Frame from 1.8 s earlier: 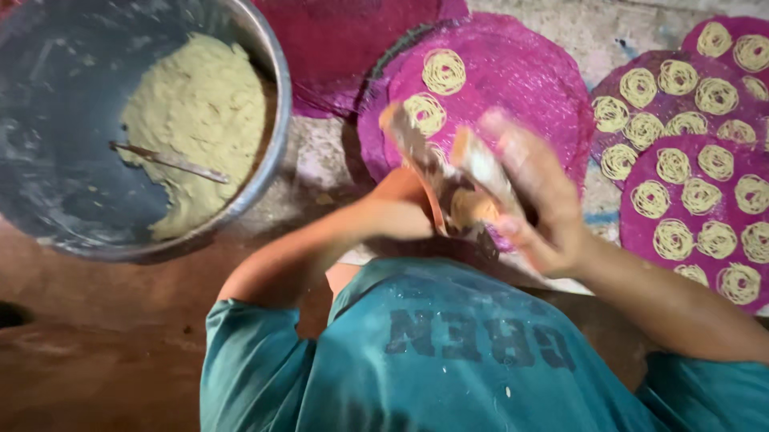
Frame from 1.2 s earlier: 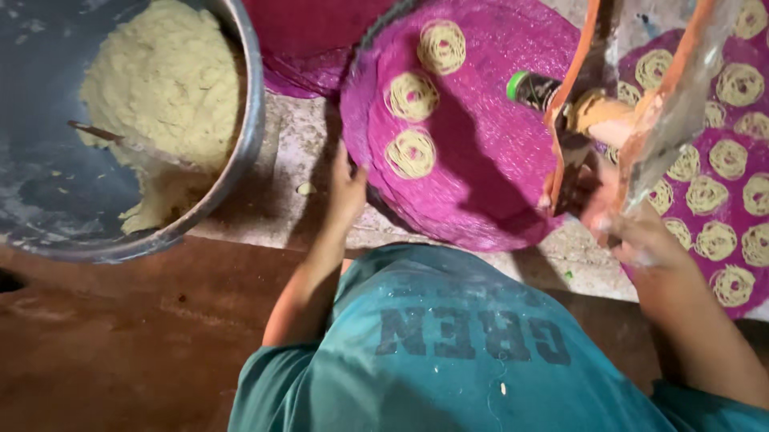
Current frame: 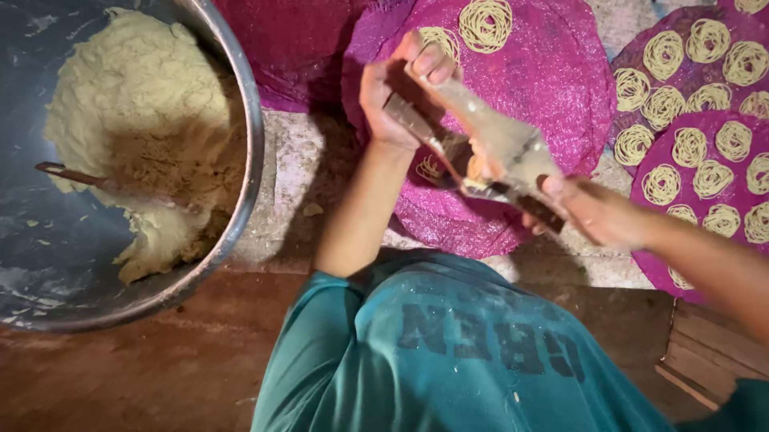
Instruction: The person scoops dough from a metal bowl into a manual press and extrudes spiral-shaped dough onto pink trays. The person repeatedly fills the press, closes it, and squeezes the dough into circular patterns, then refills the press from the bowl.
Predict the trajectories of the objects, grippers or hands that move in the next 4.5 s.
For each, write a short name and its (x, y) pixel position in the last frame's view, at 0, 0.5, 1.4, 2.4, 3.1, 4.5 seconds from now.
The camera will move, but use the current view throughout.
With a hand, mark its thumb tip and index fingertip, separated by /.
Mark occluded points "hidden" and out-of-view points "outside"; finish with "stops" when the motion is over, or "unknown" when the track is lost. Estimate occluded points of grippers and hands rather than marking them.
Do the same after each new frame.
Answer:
wooden hand dough press: (490, 154) (496, 144) (489, 152) (478, 99) (488, 100) (547, 70)
left hand: (378, 55)/(403, 61) (386, 39)/(408, 43) (402, 113)/(421, 123) outside/(406, 6) outside/(412, 15) (457, 94)/(458, 72)
right hand: (553, 179)/(526, 219) (557, 174)/(540, 213) (559, 190)/(527, 217) (534, 128)/(521, 172) (547, 120)/(542, 164) (590, 124)/(567, 148)

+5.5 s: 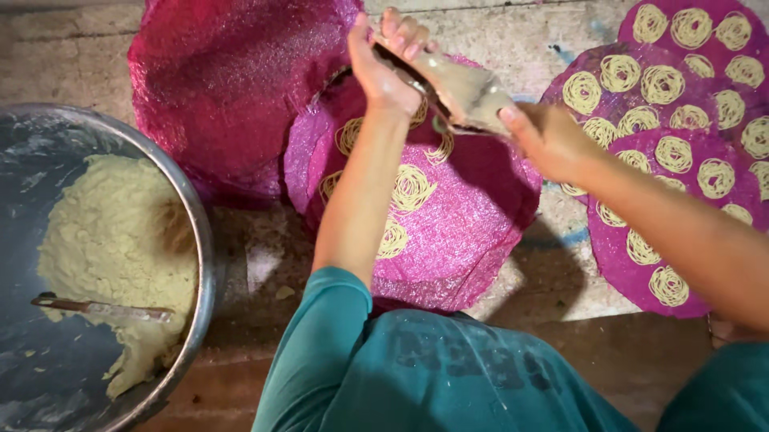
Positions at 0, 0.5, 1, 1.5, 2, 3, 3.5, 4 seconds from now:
wooden hand dough press: (457, 94) (467, 87) (478, 89) (513, 73) (418, 155) (10, 382) outside outside
left hand: (365, 17)/(388, 40) (378, 12)/(397, 32) (392, 38)/(426, 44) (429, 83)/(437, 93) (444, 189)/(445, 159) (40, 427)/(70, 398) outside outside
right hand: (511, 111)/(516, 138) (519, 103)/(520, 124) (535, 112)/(537, 134) (551, 111)/(543, 129) (515, 230)/(527, 162) (13, 301)/outside outside outside

